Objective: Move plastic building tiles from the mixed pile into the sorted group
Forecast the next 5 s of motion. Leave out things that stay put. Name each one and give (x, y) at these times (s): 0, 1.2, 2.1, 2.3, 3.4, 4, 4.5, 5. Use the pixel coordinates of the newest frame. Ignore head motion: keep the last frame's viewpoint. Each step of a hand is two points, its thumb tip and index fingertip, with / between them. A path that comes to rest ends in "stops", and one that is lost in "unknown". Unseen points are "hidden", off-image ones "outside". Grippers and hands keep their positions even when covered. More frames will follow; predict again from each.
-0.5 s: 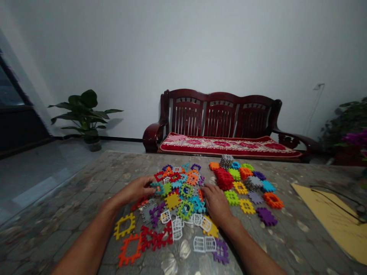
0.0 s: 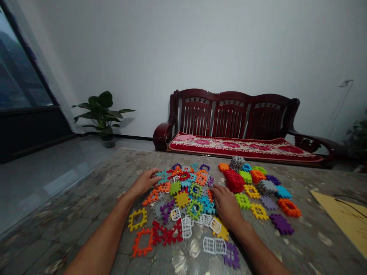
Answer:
gray perforated tile: (159, 207) (159, 207) (159, 207) (159, 207) (174, 188) (174, 186) stops
solid gray tile: hidden hidden hidden hidden (194, 188) (195, 187) (199, 178) (199, 178)
yellow square frame tile: (137, 219) (137, 219) (137, 219) (137, 219) (137, 219) (135, 219) (133, 218) (145, 202)
left hand: (163, 178)/(163, 174) (158, 203)/(157, 189) (155, 185)/(154, 185) (156, 184)/(155, 184) (168, 187)/(177, 183) (181, 205)/(186, 178) (160, 266)/(174, 209) (173, 233)/(180, 197)
right hand: (216, 196)/(210, 190) (195, 203)/(189, 196) (158, 213)/(164, 203) (161, 212)/(163, 201) (207, 195)/(200, 188) (188, 222)/(191, 195) (198, 267)/(191, 221) (191, 218)/(191, 194)

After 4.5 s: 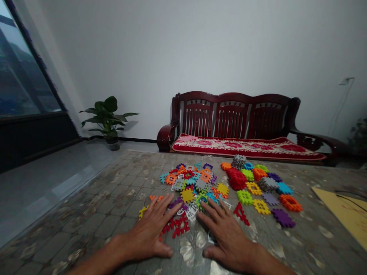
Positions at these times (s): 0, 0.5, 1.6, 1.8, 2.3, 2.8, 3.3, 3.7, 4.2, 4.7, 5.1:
gray perforated tile: (179, 184) (179, 184) (179, 184) (179, 184) (178, 180) (181, 180) (180, 174) (178, 173) (177, 172) (186, 172) (200, 182)
yellow square frame tile: (143, 212) (153, 198) (159, 198) stops
left hand: (170, 255)/(181, 204) (180, 226)/(185, 193) (193, 187)/(194, 174) (172, 168)/(171, 165) (175, 176)/(177, 173) (176, 187)/(179, 176) (178, 180)/(177, 170) (176, 178)/(176, 168) (176, 178)/(175, 166) (183, 179)/(183, 165) (196, 189)/(197, 172)
right hand: (205, 255)/(197, 215) (197, 212)/(196, 191) (210, 186)/(208, 179) (209, 184)/(206, 178) (202, 189)/(198, 182) (206, 188)/(201, 184) (206, 188)/(201, 185) (207, 188)/(202, 184) (207, 188)/(201, 185) (205, 188)/(201, 180) (200, 191)/(200, 176)

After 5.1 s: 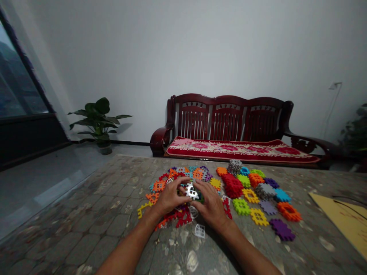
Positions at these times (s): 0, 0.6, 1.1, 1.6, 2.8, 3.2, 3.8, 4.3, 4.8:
gray perforated tile: (192, 192) (201, 182) (240, 159) hidden (235, 162) stops
left hand: (188, 199)/(189, 180) (178, 180)/(177, 168) (155, 179)/(154, 175) (157, 181)/(158, 180) (159, 184)/(161, 183) (163, 188)/(164, 184) (161, 185)/(161, 186) stops
right hand: (192, 201)/(192, 185) (206, 189)/(204, 175) (239, 163)/(243, 155) unknown

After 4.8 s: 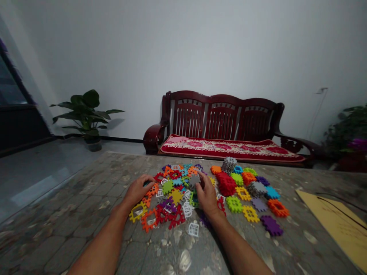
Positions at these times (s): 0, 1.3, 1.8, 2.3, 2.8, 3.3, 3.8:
solid gray tile: (194, 180) (195, 192) (190, 195) (190, 195) (189, 199) stops
left hand: (154, 182)/(155, 184) (154, 183)/(154, 184) (156, 186)/(156, 187) (171, 184)/(172, 180) (173, 188)/(176, 183) (175, 187)/(177, 182) (162, 184)/(164, 180)
right hand: (198, 184)/(197, 174) (201, 187)/(199, 186) (199, 184)/(197, 182) (197, 190)/(191, 188) (198, 190)/(191, 189) (193, 190)/(189, 188) (193, 191)/(190, 191)

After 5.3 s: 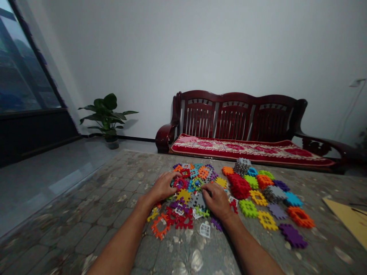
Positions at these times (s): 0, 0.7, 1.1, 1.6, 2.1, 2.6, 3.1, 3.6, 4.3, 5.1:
red square frame tile: (180, 184) (170, 179) (172, 180) (172, 179) (179, 176) (180, 175) (182, 175) (192, 182) (194, 186) (235, 175)
left hand: (174, 189)/(181, 178) (169, 184)/(173, 173) (172, 183)/(175, 175) (171, 180)/(173, 172) (181, 178)/(176, 172) (179, 178)/(176, 172) (183, 178)/(177, 173) (195, 185)/(189, 177) (197, 185)/(192, 186) (170, 168)/(168, 165)
right hand: (205, 191)/(201, 190) (205, 191)/(200, 190) (205, 191)/(200, 190) (205, 191)/(201, 190) (205, 191)/(200, 190) (205, 191)/(200, 190) (201, 189)/(198, 183) (192, 192)/(195, 173) (195, 192)/(193, 175) (234, 180)/(233, 162)

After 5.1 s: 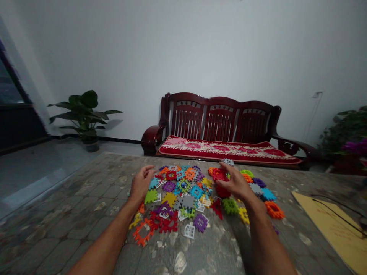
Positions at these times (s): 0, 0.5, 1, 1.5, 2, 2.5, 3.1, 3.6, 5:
red square frame tile: (171, 176) (171, 176) (171, 176) (171, 176) (171, 176) (171, 176) (171, 176) (171, 178) (183, 192)
left hand: (155, 170)/(154, 168) (142, 176)/(143, 172) (145, 179)/(147, 176) (145, 179)/(147, 177) (147, 180)/(150, 177) (163, 186)/(172, 183) (164, 187)/(175, 180) (168, 186)/(173, 180) (176, 192)/(178, 190)
right hand: (218, 180)/(217, 163) (229, 185)/(225, 170) (229, 186)/(224, 170) (230, 187)/(225, 169) (195, 185)/(189, 177) (191, 189)/(187, 185) (191, 190)/(186, 188) (190, 191)/(185, 189) (183, 193)/(182, 188)

